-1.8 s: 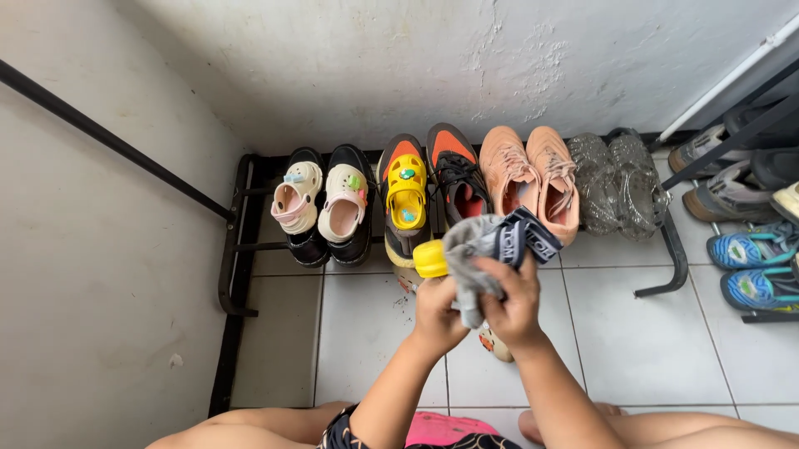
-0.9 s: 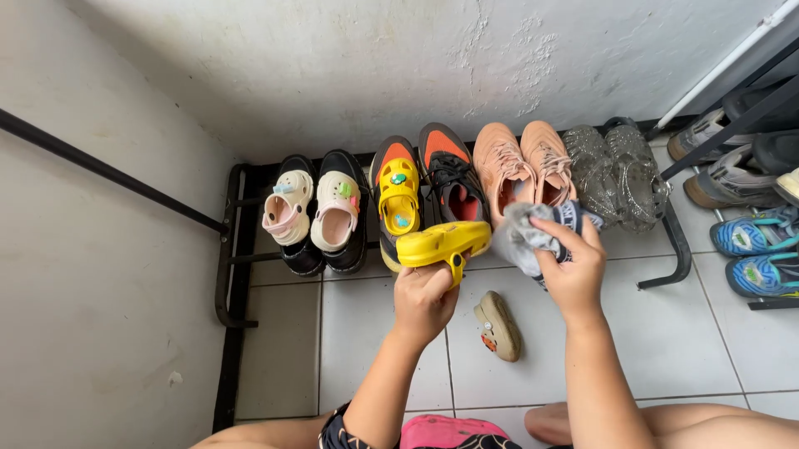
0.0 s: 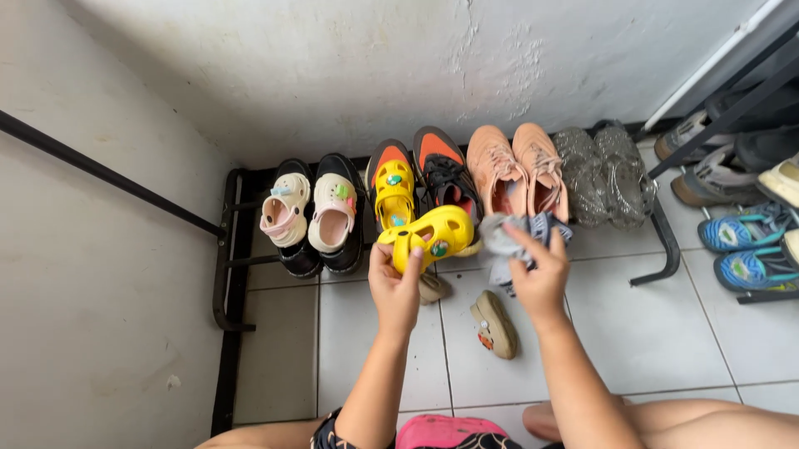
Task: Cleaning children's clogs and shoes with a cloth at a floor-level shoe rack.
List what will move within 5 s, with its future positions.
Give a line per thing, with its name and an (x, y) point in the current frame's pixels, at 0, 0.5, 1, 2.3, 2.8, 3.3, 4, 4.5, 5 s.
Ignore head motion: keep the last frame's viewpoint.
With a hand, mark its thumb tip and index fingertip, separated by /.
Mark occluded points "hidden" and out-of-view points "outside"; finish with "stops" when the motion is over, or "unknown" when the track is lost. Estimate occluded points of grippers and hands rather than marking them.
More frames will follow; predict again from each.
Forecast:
yellow children's clog with green charm: (428, 238) (443, 238) (446, 226) (421, 215) (415, 230) (441, 208) (443, 230) (429, 227) (412, 222)
grey cloth with dark lettered band: (518, 243) (474, 258) (485, 233) (489, 241) (461, 256) (438, 250) (508, 225) (532, 231) (492, 239)
left hand: (419, 252)/(406, 258) (403, 259)/(415, 248) (417, 255)/(436, 242) (364, 247)/(420, 222) (386, 247)/(404, 231) (384, 258)/(433, 236) (382, 253)/(443, 230) (360, 252)/(424, 227) (366, 255)/(408, 233)
right hand: (513, 255)/(506, 228) (454, 290)/(448, 269) (460, 265)/(453, 243) (497, 251)/(496, 225) (458, 283)/(452, 260) (429, 291)/(414, 269) (513, 247)/(520, 216) (532, 244)/(528, 218) (492, 251)/(482, 226)

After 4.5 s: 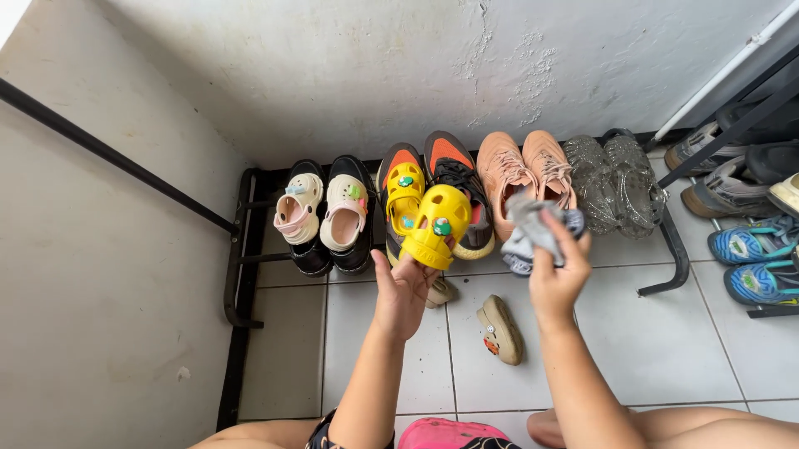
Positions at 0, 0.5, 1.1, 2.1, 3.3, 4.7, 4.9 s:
yellow children's clog with green charm: (437, 226) (420, 221) (441, 204) (431, 234) (460, 249) (455, 250) (452, 244)
grey cloth with dark lettered band: (537, 232) (498, 239) (450, 238) (515, 236) (531, 236) (526, 237) (512, 227)
left hand: (370, 248)/(432, 226) (375, 251)/(416, 232) (423, 254)/(441, 242) (420, 266)/(439, 233) (497, 316)/(484, 266) (486, 315)/(471, 273) (481, 302)/(476, 256)
right hand: (537, 245)/(533, 219) (497, 251)/(488, 226) (453, 276)/(497, 213) (512, 243)/(527, 214) (539, 240)/(546, 214) (521, 250)/(518, 225) (515, 242)/(515, 210)

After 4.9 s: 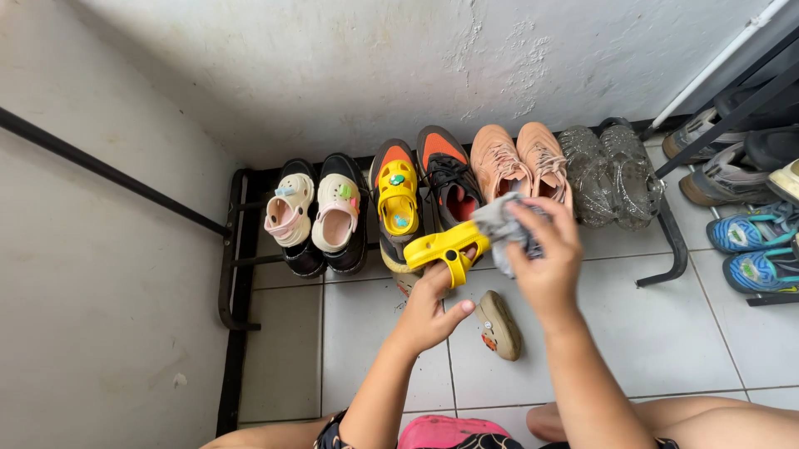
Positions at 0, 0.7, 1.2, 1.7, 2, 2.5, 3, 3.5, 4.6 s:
yellow children's clog with green charm: (446, 247) (442, 232) (441, 225) (443, 238) (410, 217) (408, 223) (392, 258) (429, 308) (443, 248)
grey cloth with dark lettered band: (507, 228) (497, 248) (454, 270) (482, 210) (452, 269) (448, 266) (458, 285) (496, 256) (474, 243)
left hand: (477, 307)/(471, 258) (375, 256)/(434, 232) (374, 254)/(429, 230) (418, 256)/(439, 231) (393, 250)/(405, 223) (390, 255)/(401, 232) (392, 260)/(407, 247) (427, 266)/(444, 281) (427, 277)/(445, 245)
right hand: (510, 243)/(509, 211) (498, 256)/(495, 226) (455, 289)/(449, 267) (496, 219)/(500, 192) (453, 285)/(456, 260) (443, 286)/(450, 262) (472, 295)/(481, 263) (497, 258)/(498, 231) (466, 260)/(474, 238)

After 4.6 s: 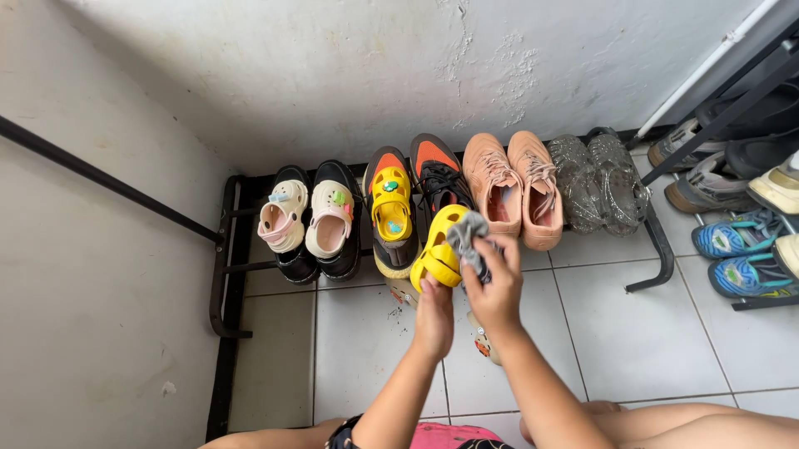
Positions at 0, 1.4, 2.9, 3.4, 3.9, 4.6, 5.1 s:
yellow children's clog with green charm: (441, 248) (431, 247) (441, 246) (422, 223) (440, 227) (443, 234) (456, 229)
grey cloth with dark lettered band: (472, 243) (484, 229) (513, 222) (456, 281) (460, 257) (460, 271) (483, 255)
left hand: (425, 277)/(443, 245) (470, 323)/(460, 268) (462, 315)/(464, 269) (360, 292)/(422, 233) (368, 280)/(433, 238) (420, 264)/(426, 243) (446, 268)/(453, 248)
right hand: (464, 260)/(472, 238) (488, 256)/(466, 240) (503, 244)/(494, 220) (455, 301)/(447, 279) (459, 280)/(454, 258) (464, 289)/(442, 272) (487, 277)/(488, 257)

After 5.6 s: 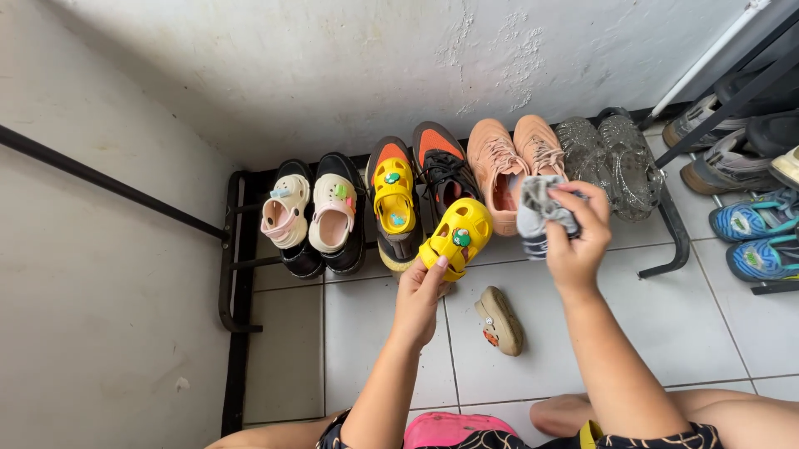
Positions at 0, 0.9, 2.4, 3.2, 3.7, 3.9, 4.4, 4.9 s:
yellow children's clog with green charm: (454, 239) (408, 219) (389, 224) (411, 218) (412, 215) (396, 224) (398, 216) (416, 218)
grey cloth with dark lettered band: (544, 215) (438, 268) (467, 232) (429, 259) (439, 257) (463, 258) (450, 275) (449, 265)
left hand: (444, 260)/(455, 251) (379, 247)/(402, 224) (347, 256)/(382, 233) (368, 267)/(406, 236) (353, 254)/(402, 224) (340, 251)/(386, 220) (387, 255)/(392, 222) (421, 264)/(408, 233)
right hand: (556, 217)/(551, 193) (433, 278)/(436, 244) (474, 259)/(455, 221) (429, 291)/(404, 265) (448, 285)/(441, 252) (458, 283)/(446, 252) (452, 302)/(433, 276) (460, 290)/(452, 256)

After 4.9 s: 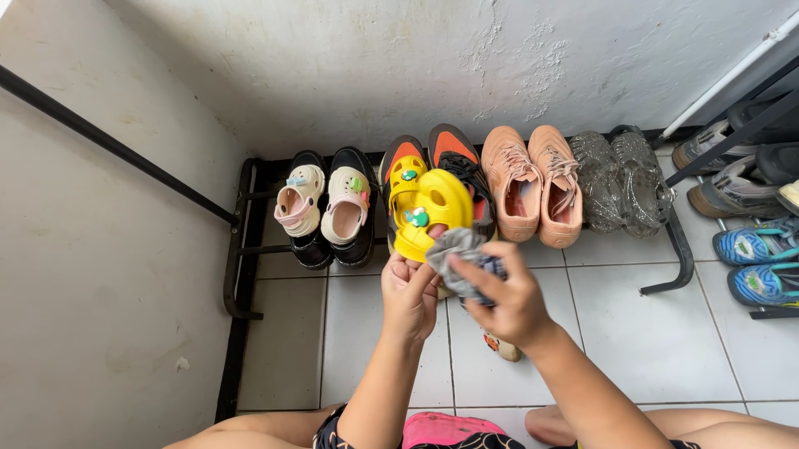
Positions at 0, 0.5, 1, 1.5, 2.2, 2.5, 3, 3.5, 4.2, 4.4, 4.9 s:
yellow children's clog with green charm: (433, 215) (430, 210) (414, 295) (419, 312) (404, 288) (397, 275) (454, 239) (443, 237) (458, 232) (459, 233) (455, 227)
grey cloth with dark lettered band: (464, 262) (458, 255) (501, 256) (468, 286) (482, 259) (456, 297) (528, 239) (491, 262) (499, 258) (510, 250) (534, 257)
left hand: (436, 260)/(424, 229) (422, 250)/(422, 224) (374, 241)/(402, 265) (407, 265)/(416, 284) (396, 254)/(409, 255) (387, 257)/(401, 247) (426, 249)/(437, 241) (437, 254)/(443, 241) (427, 256)/(440, 242) (432, 261)/(453, 242) (467, 270)/(467, 251)
right hand: (473, 288)/(469, 253) (463, 284)/(462, 244) (503, 260)/(501, 227) (475, 307)/(457, 284) (501, 244)/(483, 222) (466, 278)/(454, 272) (517, 249)/(525, 217) (487, 263)/(490, 240) (501, 273)/(501, 253) (512, 263)/(515, 238) (545, 269)/(535, 243)

